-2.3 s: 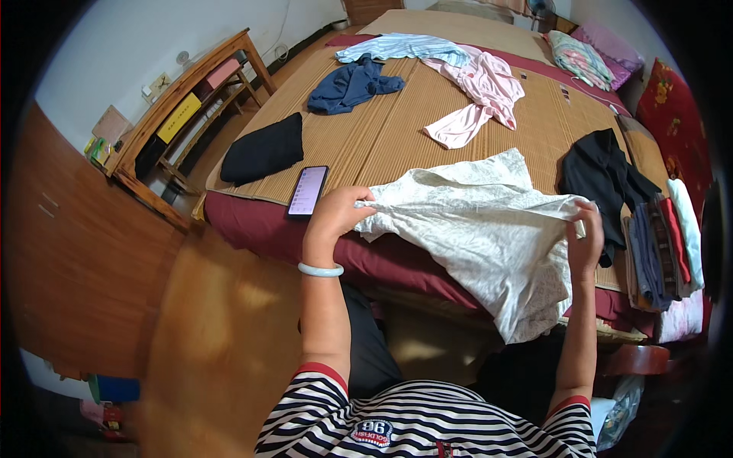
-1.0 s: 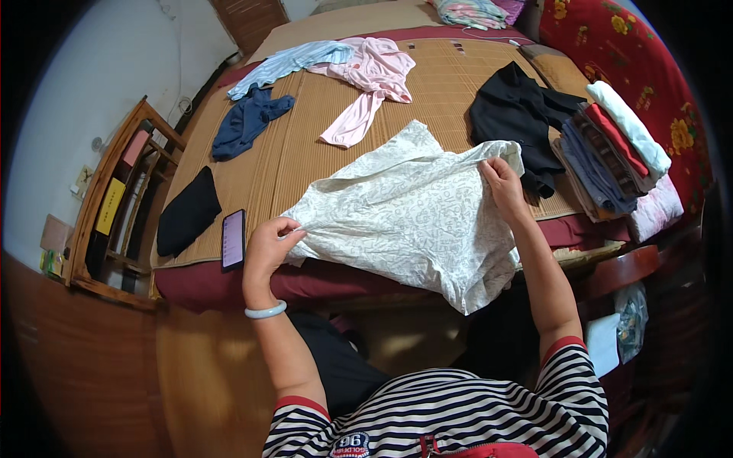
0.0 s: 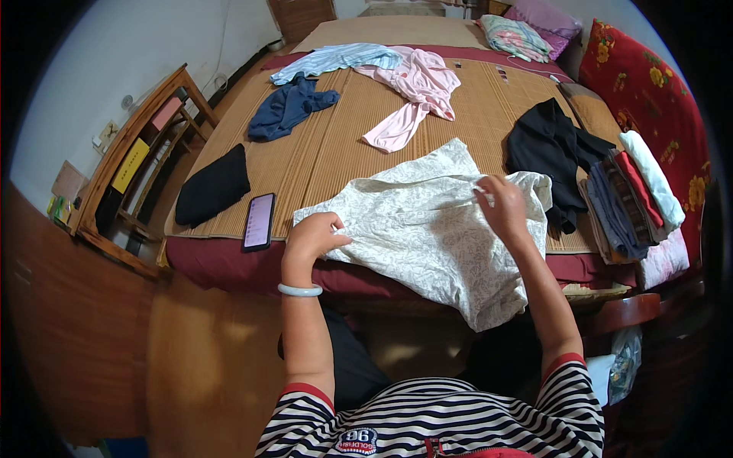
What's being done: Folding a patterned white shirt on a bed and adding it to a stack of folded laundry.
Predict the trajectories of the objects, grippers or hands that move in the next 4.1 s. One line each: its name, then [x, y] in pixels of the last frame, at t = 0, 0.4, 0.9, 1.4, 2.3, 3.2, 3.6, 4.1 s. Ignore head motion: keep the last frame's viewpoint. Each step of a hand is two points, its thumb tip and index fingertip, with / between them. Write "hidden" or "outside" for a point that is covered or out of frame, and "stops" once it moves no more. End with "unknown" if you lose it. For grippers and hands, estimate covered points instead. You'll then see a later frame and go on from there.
white patterned shirt: [435, 227] [439, 233] [443, 243] [449, 251] [441, 249] [450, 252] [449, 256] [453, 251]
left hand: [347, 242]/[337, 229] [358, 238]/[352, 223] [378, 234]/[374, 219] [391, 235]/[389, 224] [396, 219]/[397, 226] [414, 222]/[409, 214] [412, 227]/[408, 218] [411, 230]/[408, 222]
right hand: [477, 192]/[481, 185] [398, 178]/[400, 173] [438, 213]/[435, 205] [434, 239]/[434, 234] [431, 204]/[433, 203] [427, 218]/[423, 215] [426, 223]/[423, 220] [424, 230]/[423, 225]

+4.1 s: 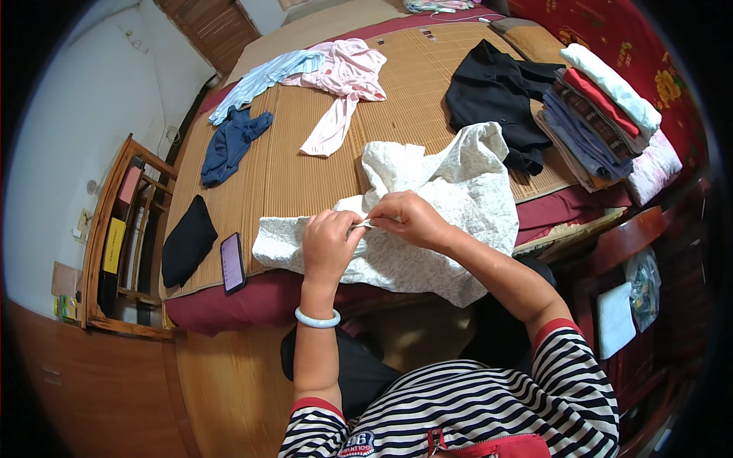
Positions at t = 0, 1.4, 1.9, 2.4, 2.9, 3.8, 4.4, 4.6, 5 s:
white patterned shirt: [412, 235] [405, 226] [397, 225] [397, 226] [399, 225] [399, 213] [396, 216] [397, 212] [389, 218]
left hand: [363, 228]/[356, 222] [334, 242]/[330, 236] [340, 246]/[336, 240] [348, 256]/[345, 249] [341, 255]/[340, 249] [303, 224]/[296, 218] [334, 215]/[316, 215] [348, 218]/[325, 216] [335, 214]/[314, 220]
right hand: [376, 224]/[374, 220] [430, 196]/[430, 186] [428, 164]/[431, 163] [400, 160]/[402, 158] [405, 160]/[406, 159] [436, 125]/[437, 116] [446, 113]/[449, 114] [453, 111]/[455, 112] [439, 116]/[442, 117]

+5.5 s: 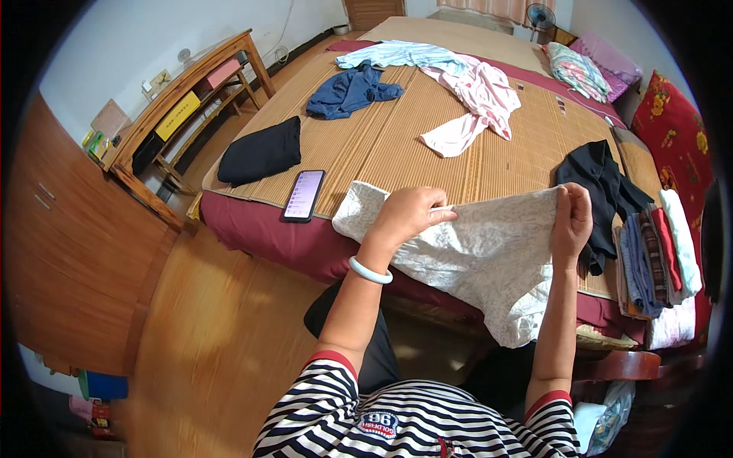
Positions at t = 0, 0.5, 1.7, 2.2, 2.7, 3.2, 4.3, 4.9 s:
white patterned shirt: [475, 250] [475, 269] [479, 245] [476, 244] [471, 246] [472, 247] [483, 234] [483, 236]
left hand: [457, 218]/[432, 213] [495, 252]/[491, 225] [392, 171]/[401, 155] [390, 163]/[402, 151] [390, 162]/[404, 153] [389, 162]/[402, 153] [408, 175]/[407, 164] [420, 208]/[406, 189]
right hand: [564, 191]/[563, 189] [487, 230]/[498, 218] [502, 233]/[499, 196] [502, 223]/[508, 189] [499, 227]/[498, 218] [489, 231]/[498, 220] [529, 209]/[545, 186] [535, 212]/[559, 182]

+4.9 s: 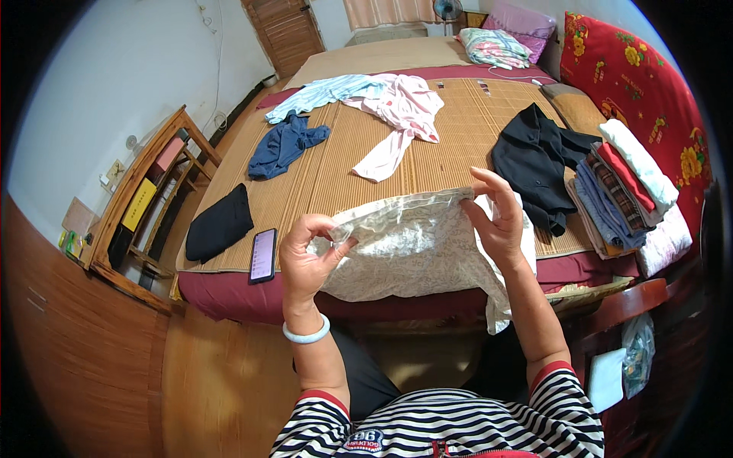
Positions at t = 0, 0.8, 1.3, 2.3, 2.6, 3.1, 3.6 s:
white patterned shirt: [415, 246] [412, 249] [413, 250] [473, 241] [423, 248] [392, 238] [389, 237]
left hand: [351, 241]/[331, 229] [337, 232]/[324, 231] [326, 216]/[322, 211] [406, 256]/[406, 229] [342, 219]/[341, 213] [250, 215]/[254, 213] [245, 217]/[250, 214]
right hand: [463, 205]/[474, 169] [465, 199]/[463, 175] [453, 202]/[454, 177] [410, 253]/[405, 221] [450, 204]/[451, 186] [505, 210]/[509, 208] [486, 208]/[476, 214]

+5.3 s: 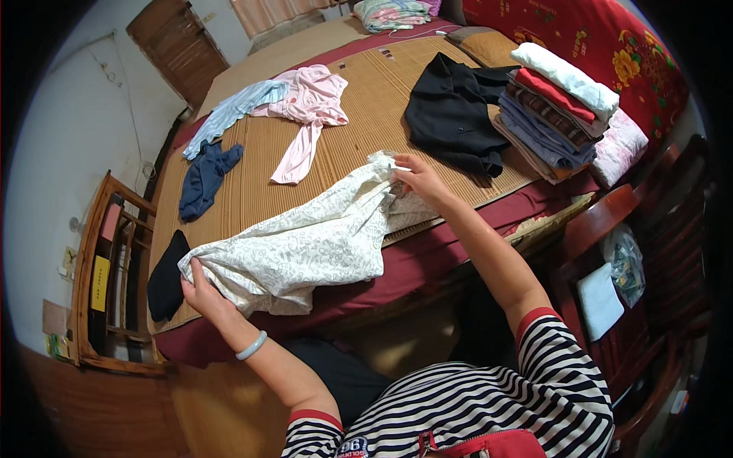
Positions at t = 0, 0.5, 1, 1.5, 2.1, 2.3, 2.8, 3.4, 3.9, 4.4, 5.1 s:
white patterned shirt: [315, 240] [319, 240] [345, 255] [341, 259] [350, 235] [355, 231] [355, 246] [349, 257] [354, 245] [335, 213] [326, 226]
left hand: [191, 259]/[195, 255] [191, 265]/[193, 261] [237, 314]/[241, 318] [247, 306]/[246, 303] [261, 283]/[259, 267] [291, 277]/[294, 256] [401, 316]/[398, 308] [413, 323]/[412, 315] [382, 317]/[383, 307] [195, 242]/[191, 236] [130, 212]/[128, 199]
right hand: [393, 171]/[393, 157] [414, 139]/[410, 139] [466, 152]/[469, 148] [398, 206]/[393, 198] [460, 173]/[460, 170] [438, 161]/[440, 158] [369, 207]/[367, 194] [341, 231]/[342, 219] [382, 143]/[388, 151] [457, 81]/[461, 92] [487, 65]/[484, 81]

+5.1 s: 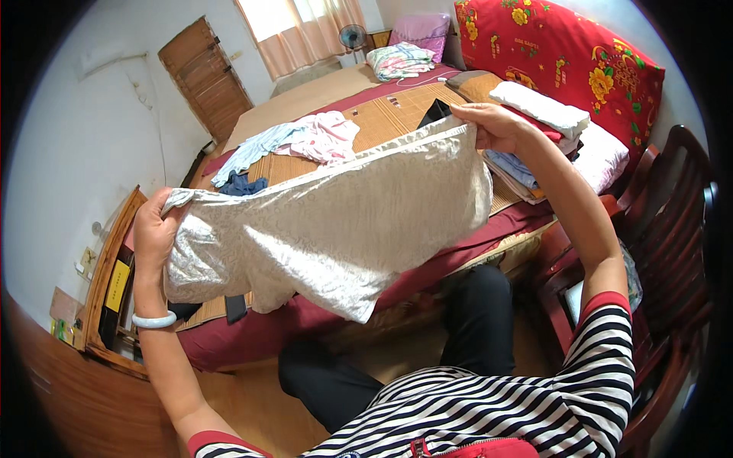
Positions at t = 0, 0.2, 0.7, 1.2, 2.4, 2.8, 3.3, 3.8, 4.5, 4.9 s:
white patterned shirt: [332, 227] [341, 239] [350, 208] [328, 218] [351, 265] [367, 275] [285, 107] [329, 208] [337, 248] [344, 250]
left hand: [184, 203]/[184, 194] [183, 207]/[183, 199] [186, 194]/[184, 186] [158, 184]/[158, 173] [215, 275]/[209, 253] [227, 274]/[231, 255] [180, 117]/[175, 108] [255, 270]/[261, 263] [266, 333]/[273, 325] [315, 308]/[309, 290]
right hand: [452, 107]/[452, 120] [463, 159]/[460, 149] [465, 103]/[466, 110] [459, 115]/[455, 104] [478, 193]/[480, 189] [456, 188]/[461, 190] [370, 37]/[373, 40] [417, 189]/[418, 187] [437, 238]/[436, 236] [425, 192]/[435, 208]

